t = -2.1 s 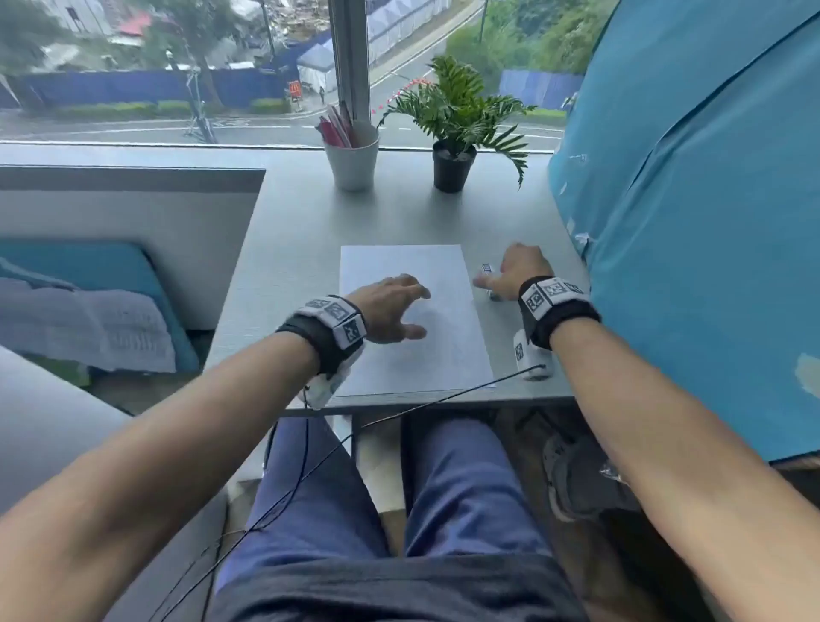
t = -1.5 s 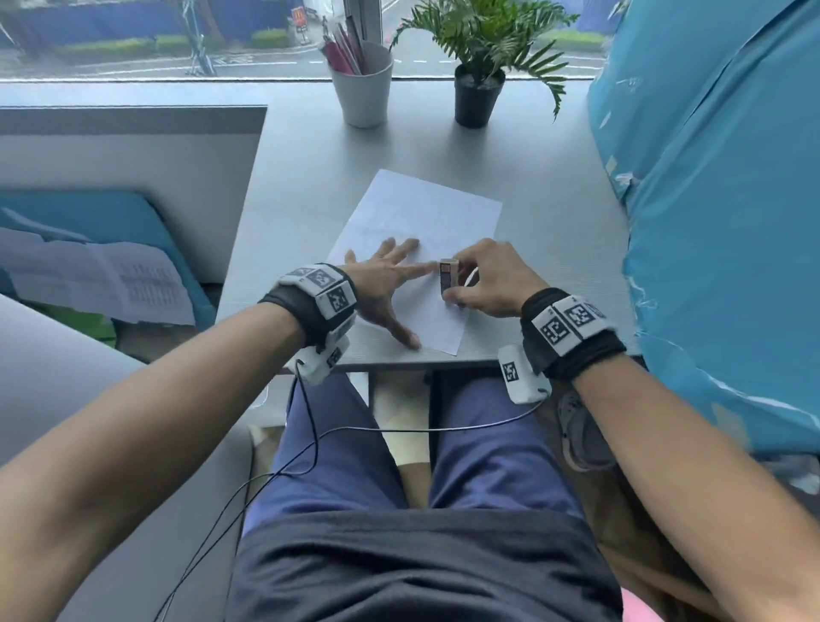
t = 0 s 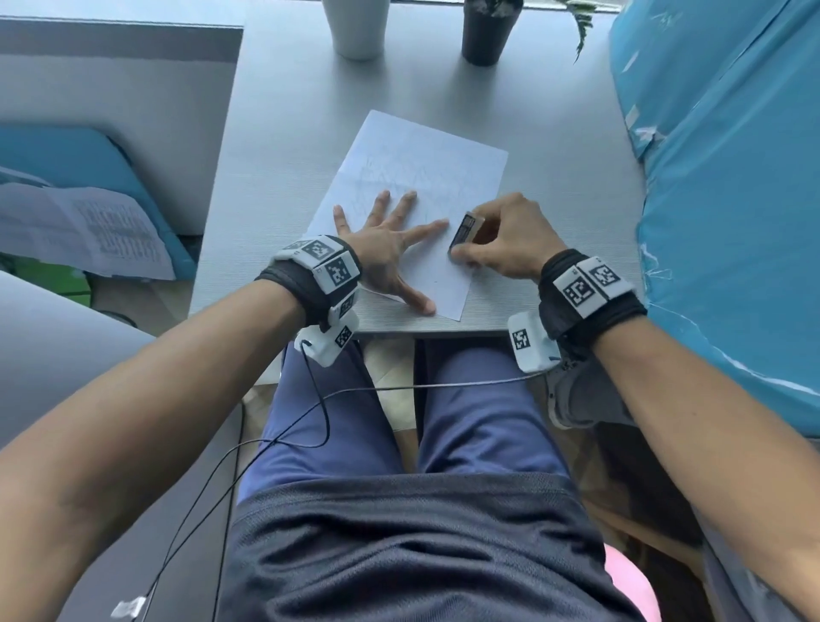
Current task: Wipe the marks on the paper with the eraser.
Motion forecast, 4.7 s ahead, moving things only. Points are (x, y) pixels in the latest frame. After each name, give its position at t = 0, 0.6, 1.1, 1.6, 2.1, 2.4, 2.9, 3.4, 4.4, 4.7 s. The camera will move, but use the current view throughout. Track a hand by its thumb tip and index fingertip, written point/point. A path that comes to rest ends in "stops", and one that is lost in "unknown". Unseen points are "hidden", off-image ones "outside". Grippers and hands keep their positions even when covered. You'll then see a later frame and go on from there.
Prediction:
small eraser in a dark sleeve: (465, 232) (449, 268) (457, 233) (454, 224) (435, 245) (444, 240) (453, 226) (466, 213) (459, 199) (441, 220)
left hand: (435, 317)/(444, 220) (436, 318)/(443, 221) (437, 318)/(441, 221) (433, 320)/(440, 222) (433, 322)/(438, 216) (434, 323)/(441, 214) (433, 323)/(441, 213) (435, 323)/(445, 211) (405, 302)/(430, 209) (404, 303)/(430, 210)
right hand: (455, 256)/(472, 255) (442, 285)/(463, 279) (446, 255)/(460, 254) (442, 247)/(455, 244) (434, 264)/(447, 262) (441, 262)/(449, 257) (447, 249)/(453, 244) (453, 239)/(466, 235) (453, 222)/(451, 214) (433, 241)/(430, 232)

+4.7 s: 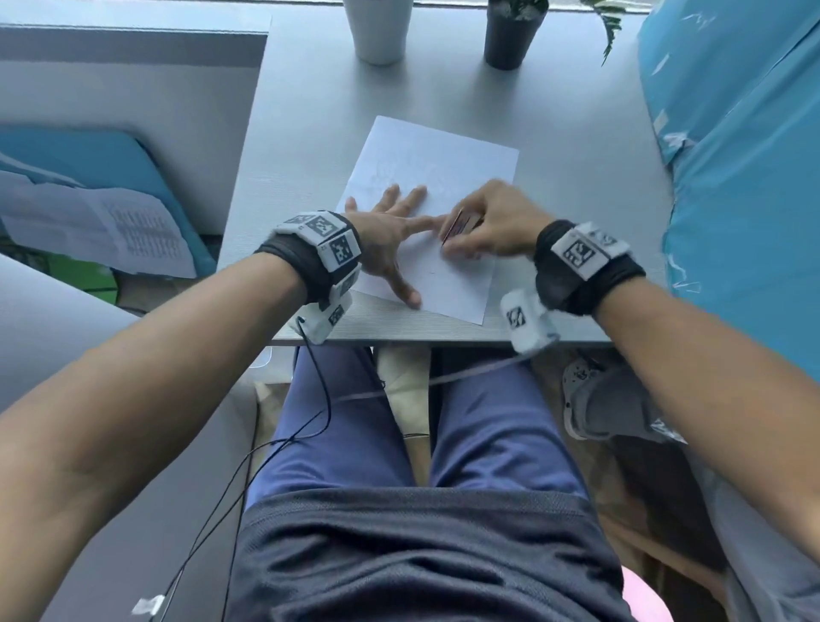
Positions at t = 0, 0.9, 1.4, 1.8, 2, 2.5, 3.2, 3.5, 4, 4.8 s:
white sheet of paper: (424, 212) (424, 210) (423, 209) (424, 207) (423, 207) (424, 207) (424, 206) (424, 205) (419, 203) (386, 208)
small eraser in a dark sleeve: (457, 227) (471, 208) (437, 254) (468, 202) (438, 239) (432, 236) (471, 190) (463, 194) (455, 227) (468, 199)
left hand: (418, 311)/(447, 217) (423, 309)/(448, 212) (424, 309)/(447, 210) (427, 308)/(447, 209) (427, 307)/(446, 206) (429, 308)/(442, 200) (432, 306)/(441, 199) (433, 305)/(441, 198) (444, 297)/(438, 190) (421, 296)/(443, 210)
right hand: (450, 249)/(446, 240) (453, 233)/(456, 223) (431, 279)/(430, 270) (453, 227)/(452, 219) (433, 260)/(433, 254) (433, 253)/(434, 248) (454, 216)/(453, 207) (449, 218)/(446, 212) (445, 245)/(444, 238) (454, 218)/(458, 216)

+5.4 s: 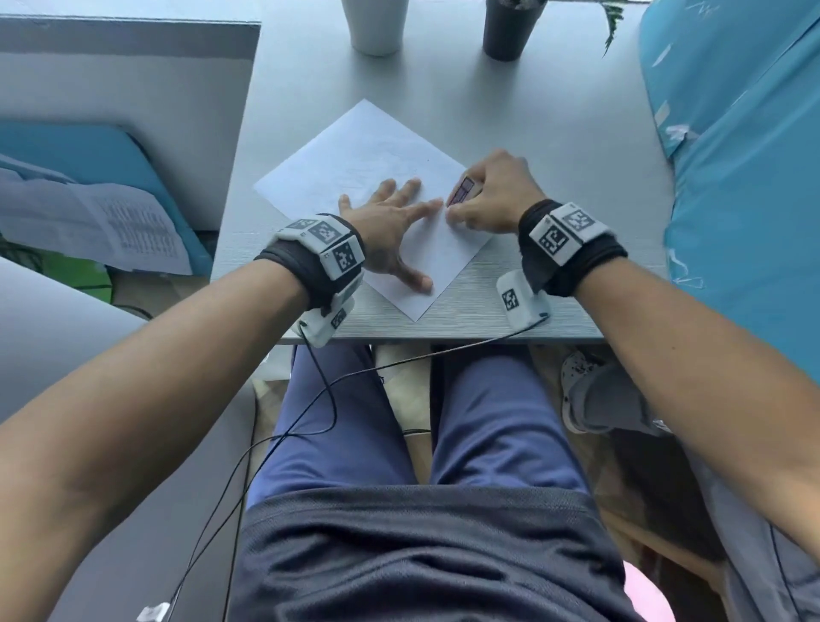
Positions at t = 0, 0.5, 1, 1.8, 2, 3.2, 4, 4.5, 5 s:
small eraser in a dark sleeve: (463, 192) (439, 230) (480, 200) (481, 204) (470, 225) (478, 212) (471, 209) (459, 239) (473, 207)
left hand: (431, 295)/(437, 200) (432, 298)/(434, 198) (435, 298)/(445, 197) (433, 305)/(458, 202) (436, 305)/(460, 202) (440, 312)/(457, 206) (452, 295)/(443, 199) (450, 296)/(434, 200) (451, 299)/(435, 200)
right hand: (452, 213)/(452, 211) (429, 253)/(426, 243) (464, 212)/(466, 208) (463, 215)/(467, 207) (458, 238)/(458, 230) (461, 222)/(463, 216) (449, 222)/(452, 216) (443, 253)/(443, 244) (450, 225)/(452, 218)

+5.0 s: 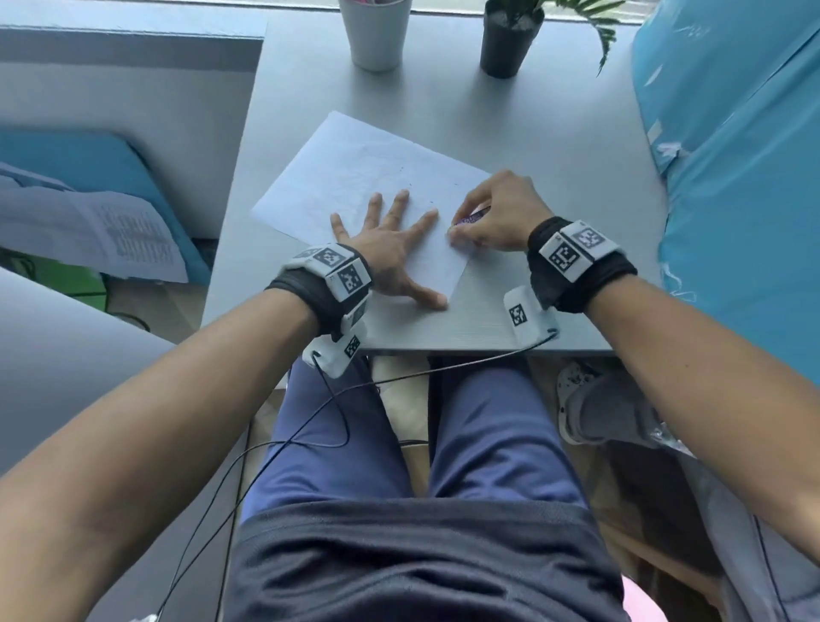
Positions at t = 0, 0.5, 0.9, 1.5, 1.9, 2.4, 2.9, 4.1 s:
small eraser in a dark sleeve: (471, 218) (448, 233) (452, 224) (434, 239) (437, 235) (427, 258) (473, 200) (458, 199)
left hand: (449, 309)/(434, 210) (449, 309)/(433, 211) (448, 310)/(434, 212) (449, 309)/(425, 203) (449, 309)/(425, 204) (446, 308)/(425, 204) (460, 326)/(477, 269) (420, 298)/(425, 206)
right hand: (449, 235)/(451, 228) (433, 247)/(433, 238) (434, 244)/(432, 234) (425, 248)/(422, 241) (426, 250)/(424, 244) (420, 274)/(416, 269) (456, 213)/(458, 207) (446, 210)/(449, 202)

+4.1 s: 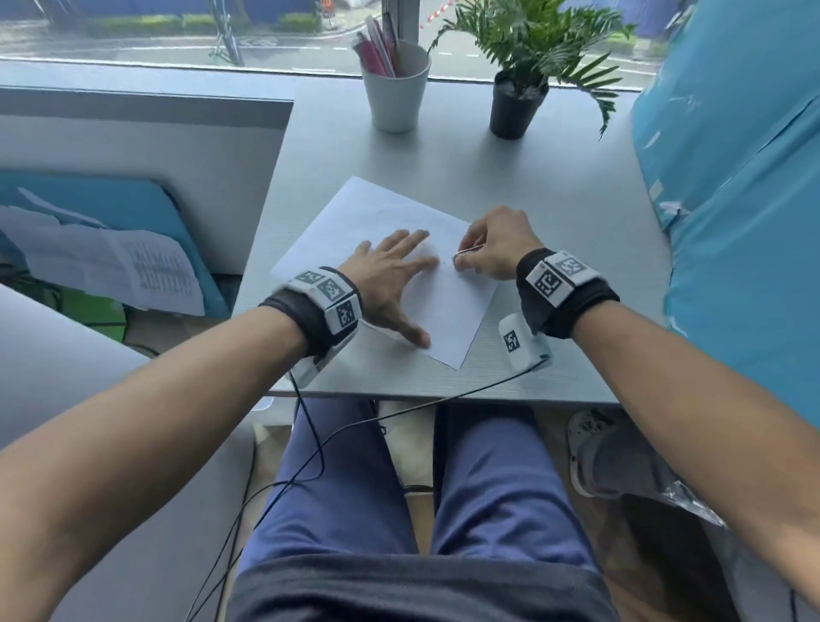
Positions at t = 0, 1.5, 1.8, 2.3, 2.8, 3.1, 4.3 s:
small eraser in a dark sleeve: (468, 251) (438, 310) (436, 310) (445, 285) (456, 266) (452, 262) (444, 271)
right hand: (456, 261)/(459, 253) (430, 321)/(429, 317) (427, 322)/(426, 317) (432, 299)/(434, 294) (441, 277)/(444, 270) (437, 278)/(441, 269) (434, 277)/(437, 271)

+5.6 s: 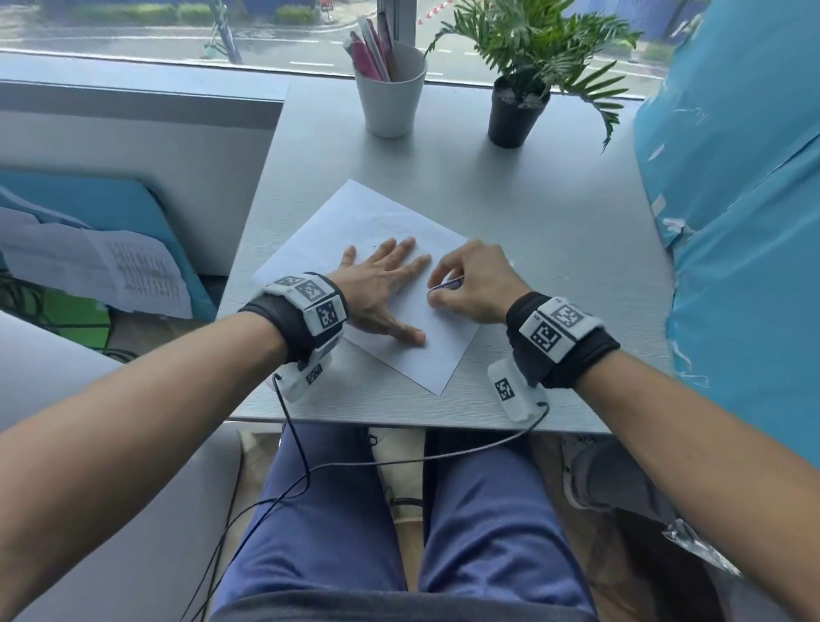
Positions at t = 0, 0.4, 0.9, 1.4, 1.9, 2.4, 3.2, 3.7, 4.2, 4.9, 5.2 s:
small eraser in a dark sleeve: (446, 283) (463, 267) (440, 288) (434, 292) (427, 292) (448, 264) (493, 256) (495, 257) (494, 257) (450, 253) (449, 249)
left hand: (427, 342)/(426, 253) (430, 341)/(426, 251) (433, 340)/(426, 249) (434, 340)/(426, 250) (436, 341)/(425, 249) (436, 343)/(425, 253) (430, 343)/(430, 258) (467, 385)/(491, 330) (444, 363)/(467, 296) (408, 357)/(421, 243) (411, 357)/(420, 242)
right hand: (432, 295)/(430, 288) (445, 277)/(445, 271) (428, 293)/(426, 288) (427, 296)/(422, 292) (420, 298)/(415, 291) (433, 275)/(430, 269) (475, 266)/(476, 258) (477, 274)/(475, 265) (475, 273)/(474, 266) (431, 259)/(431, 258) (429, 256)/(430, 253)

